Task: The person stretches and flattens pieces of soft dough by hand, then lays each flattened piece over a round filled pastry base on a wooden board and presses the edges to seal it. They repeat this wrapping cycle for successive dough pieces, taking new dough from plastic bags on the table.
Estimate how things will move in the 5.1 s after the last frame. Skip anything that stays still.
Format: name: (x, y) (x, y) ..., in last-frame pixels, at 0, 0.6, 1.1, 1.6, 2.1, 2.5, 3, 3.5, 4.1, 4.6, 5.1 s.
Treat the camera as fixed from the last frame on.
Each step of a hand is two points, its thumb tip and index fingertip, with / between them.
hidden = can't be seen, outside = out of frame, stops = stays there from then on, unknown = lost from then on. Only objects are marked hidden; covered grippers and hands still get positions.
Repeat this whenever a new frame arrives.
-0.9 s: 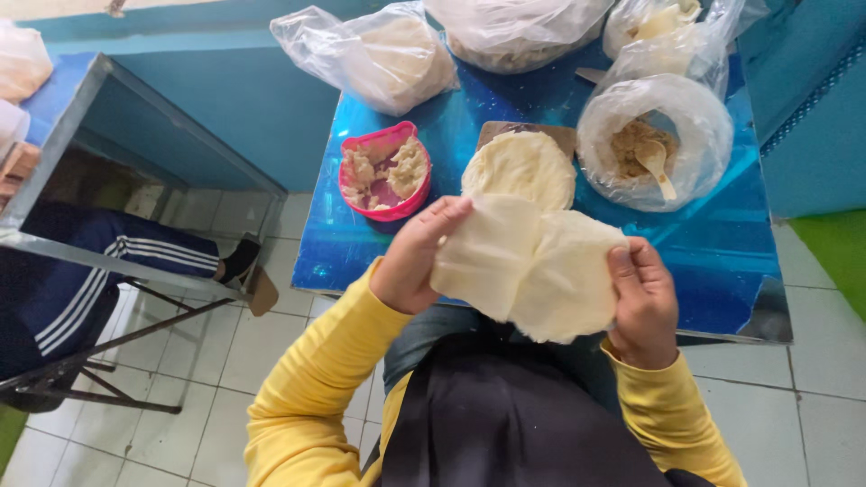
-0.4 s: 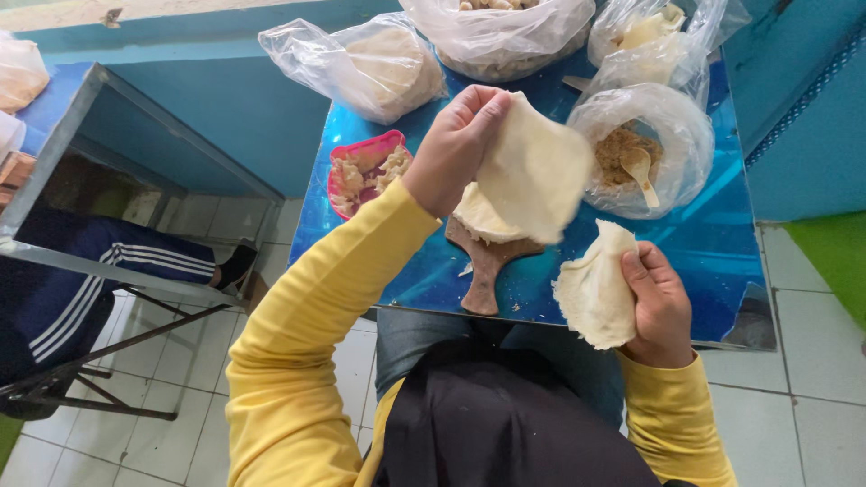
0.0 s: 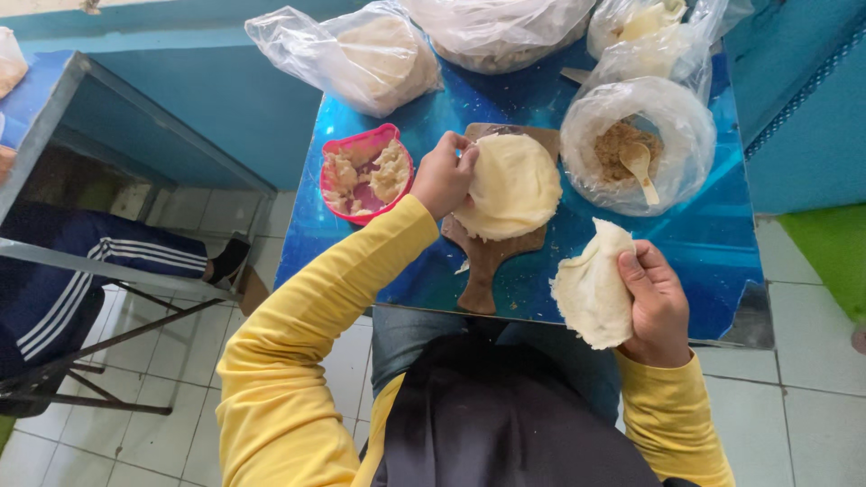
thin round dough wrapper: hidden hidden hidden hidden hidden hidden hidden hidden hidden (475, 274) (418, 277)
thin dough wrapper with small holes: (595, 285) (590, 283) (563, 308) (525, 293) (508, 267) (508, 278) (502, 271) (499, 265) (496, 275) (512, 283) (526, 272)
left hand: (476, 152)/(469, 152) (469, 166)/(447, 137) (531, 277)/(531, 260) (505, 281)/(536, 267) (493, 306)/(502, 245) (487, 303)/(477, 234) (499, 295)/(501, 253) (493, 299)/(494, 251) (500, 291)/(500, 250) (452, 254)/(471, 258) (355, 260)/(369, 262)
right hand: (627, 254)/(615, 250) (620, 253)/(602, 242) (605, 258)/(606, 254) (519, 299)/(526, 259) (500, 310)/(507, 298) (532, 285)/(532, 283) (516, 296)/(516, 284) (496, 306)/(500, 299) (502, 322)/(510, 248) (552, 266)/(512, 253) (589, 255)/(540, 244)

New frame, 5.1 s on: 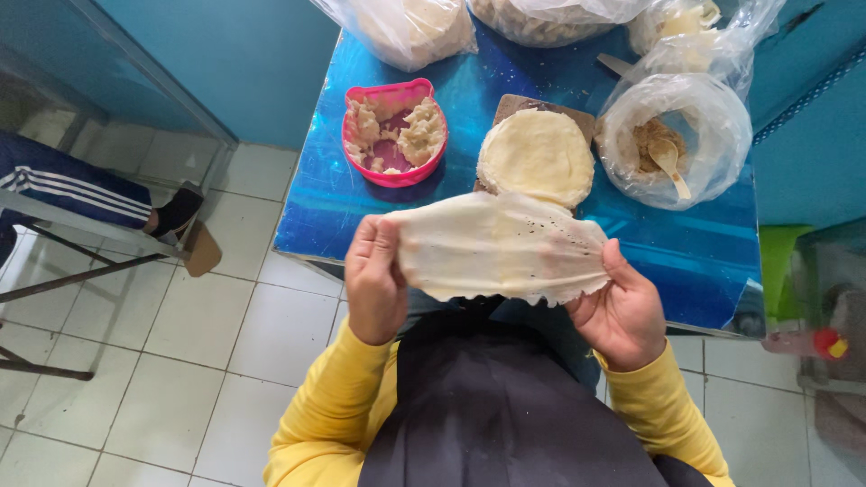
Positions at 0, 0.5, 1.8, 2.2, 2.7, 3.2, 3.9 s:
thin round dough wrapper: (447, 248) (344, 218) (545, 160) (535, 173) (534, 147) stops
thin dough wrapper with small holes: (552, 253) (681, 95) hidden hidden hidden hidden hidden
left hand: (382, 222)/(397, 226) (347, 181)/(352, 188) (542, 106)/(553, 76) (509, 145)/(539, 99) (482, 16)/outside outside outside
right hand: (619, 243)/(570, 227) (760, 82)/(703, 64) (582, 147)/(561, 142) (564, 168)/(563, 154) (558, 163)/(571, 134) (562, 243)/(545, 203) (560, 212)/(542, 200)

